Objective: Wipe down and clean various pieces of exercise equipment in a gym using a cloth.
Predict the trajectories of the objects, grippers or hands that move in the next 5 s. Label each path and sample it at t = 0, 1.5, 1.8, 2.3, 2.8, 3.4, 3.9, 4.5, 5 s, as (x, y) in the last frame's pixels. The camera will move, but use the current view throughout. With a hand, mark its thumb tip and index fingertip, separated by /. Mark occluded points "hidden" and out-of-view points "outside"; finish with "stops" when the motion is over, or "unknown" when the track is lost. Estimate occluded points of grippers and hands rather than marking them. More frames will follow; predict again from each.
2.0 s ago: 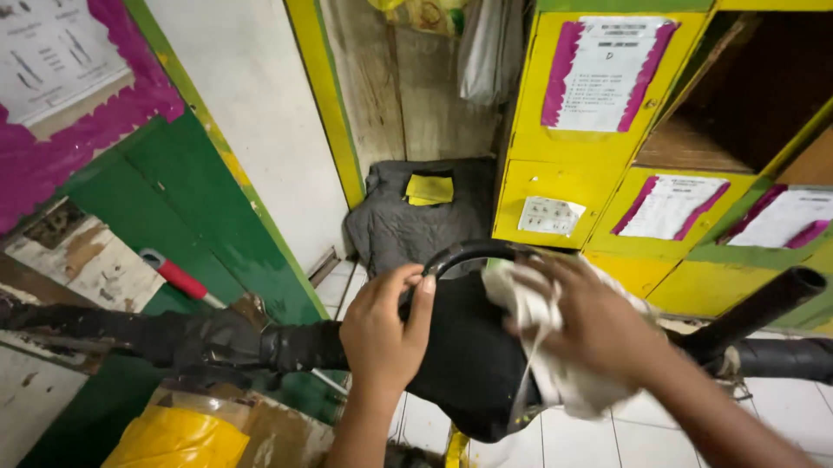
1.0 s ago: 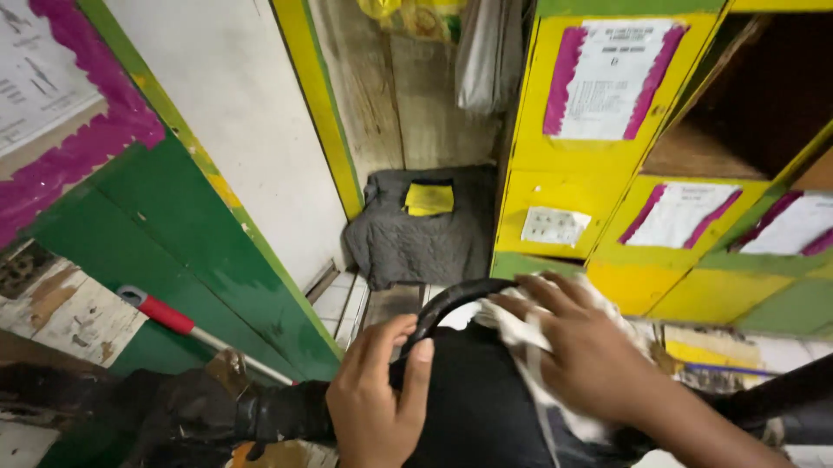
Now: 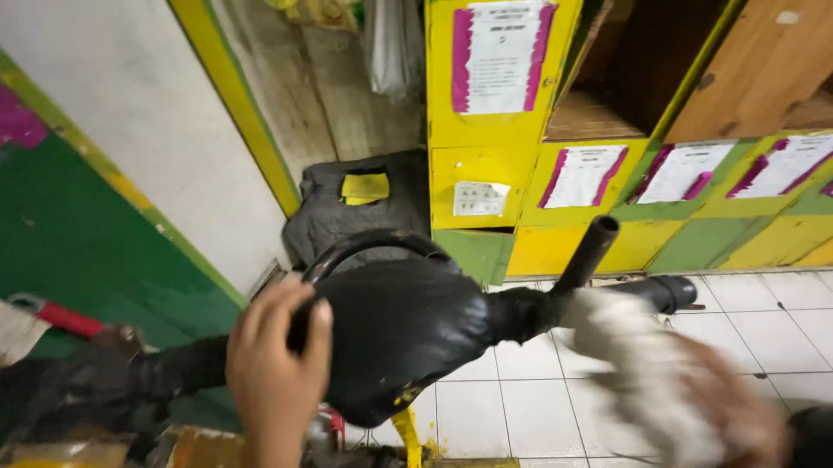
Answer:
white cloth with a dangling strap: (640, 371) (542, 365) (421, 401) outside (393, 425) (453, 460) (610, 313) (584, 307) (597, 318)
left hand: (325, 304)/(309, 290) (626, 377)/(614, 350) (408, 445)/(365, 432) outside/(372, 467) (388, 442)/(368, 417) (435, 466)/(419, 430) (616, 326)/(606, 275) (576, 289)/(551, 263) (609, 378)/(609, 353)
right hand: (613, 374)/(606, 350) (528, 401)/(507, 405) (404, 418)/(399, 385) outside/(407, 454) (418, 435)/(403, 413) outside/(459, 439) (632, 359)/(625, 285) (604, 347)/(580, 277) (618, 335)/(615, 330)

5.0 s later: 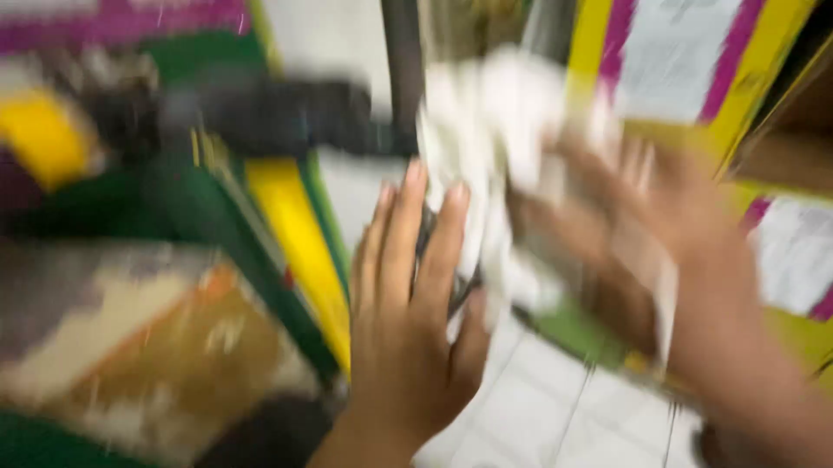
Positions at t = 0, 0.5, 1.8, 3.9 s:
white cloth with a dangling strap: (501, 169) (778, 331) (550, 190) hidden
left hand: (484, 290)/(459, 193) outside/(724, 425) (622, 294)/(616, 247) unknown
right hand: (554, 248)/(512, 189) (716, 379)/(792, 313) (546, 373)/(540, 335) unknown

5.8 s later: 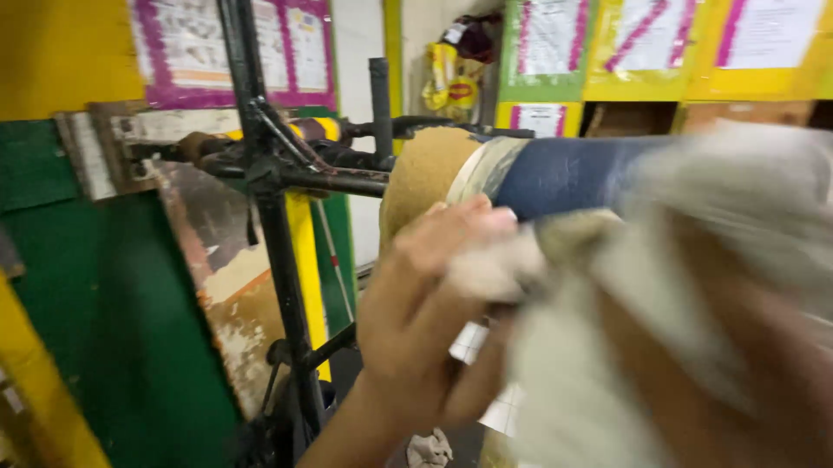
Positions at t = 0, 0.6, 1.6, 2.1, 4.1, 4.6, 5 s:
white cloth with a dangling strap: (651, 299) (464, 228) outside outside hidden (747, 258) (780, 238)
left hand: (525, 319)/(528, 271) (412, 248)/(418, 174) outside outside (729, 252)/(688, 155) (591, 455)/(577, 415) (708, 270)/(670, 176)
right hand: (629, 364)/(626, 276) (522, 246)/(526, 199) outside outside unknown

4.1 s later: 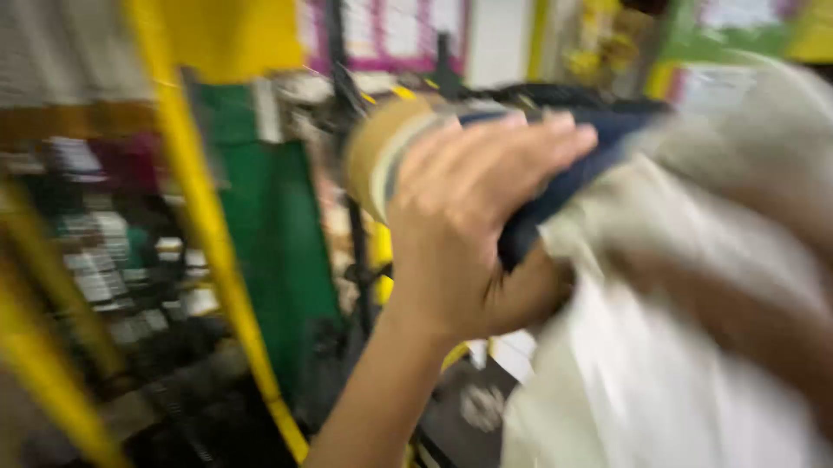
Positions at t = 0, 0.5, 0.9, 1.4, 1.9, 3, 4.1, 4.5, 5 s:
white cloth with a dangling strap: hidden (591, 254) (658, 246) (500, 242) (523, 257) (493, 256) outside (368, 39) (371, 57)
left hand: (574, 245)/(574, 161) (534, 404)/(538, 373) (506, 250)/(529, 178) (315, 138)/(407, 138) (414, 165)/(433, 157) (403, 179)/(418, 169) (339, 58)/(357, 65) (344, 82)/(375, 106) (336, 60)/(370, 88)

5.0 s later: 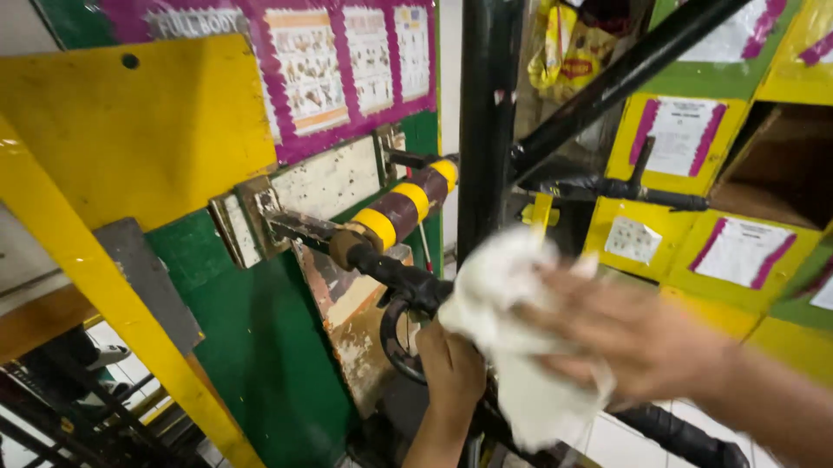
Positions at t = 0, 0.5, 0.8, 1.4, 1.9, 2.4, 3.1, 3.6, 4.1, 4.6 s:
white cloth with a dangling strap: (523, 331) (497, 155) (499, 174) hidden hidden hidden hidden hidden hidden hidden
right hand: (547, 347)/(528, 294) (486, 226)/(472, 178) (547, 244)/(477, 200) unknown

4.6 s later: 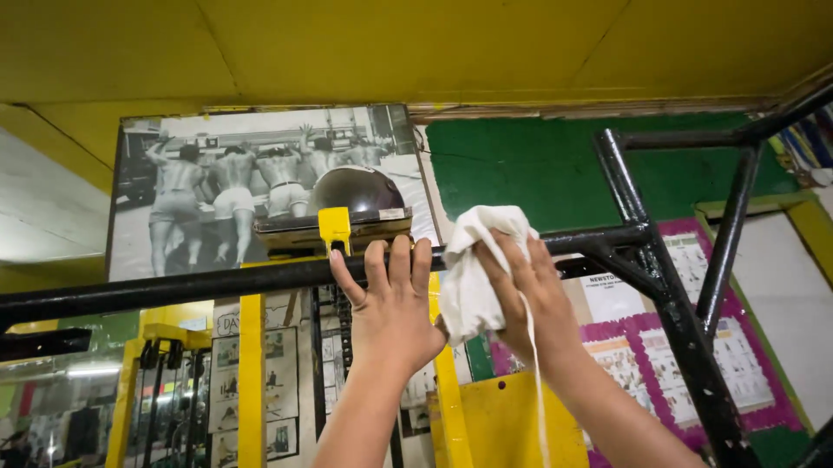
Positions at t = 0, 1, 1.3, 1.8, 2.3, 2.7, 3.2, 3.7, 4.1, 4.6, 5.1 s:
white cloth with a dangling strap: (482, 266) (473, 268) (601, 237) (638, 238) outside outside outside outside outside outside outside
left hand: (437, 316)/(417, 238) (440, 316)/(430, 253) (488, 300)/(517, 230) (581, 309)/(580, 235) outside/(793, 320) outside outside outside outside/(816, 413) outside outside
right hand: (491, 302)/(486, 241) (485, 314)/(484, 241) (595, 292)/(612, 220) (648, 281)/(642, 214) outside outside outside outside outside outside outside

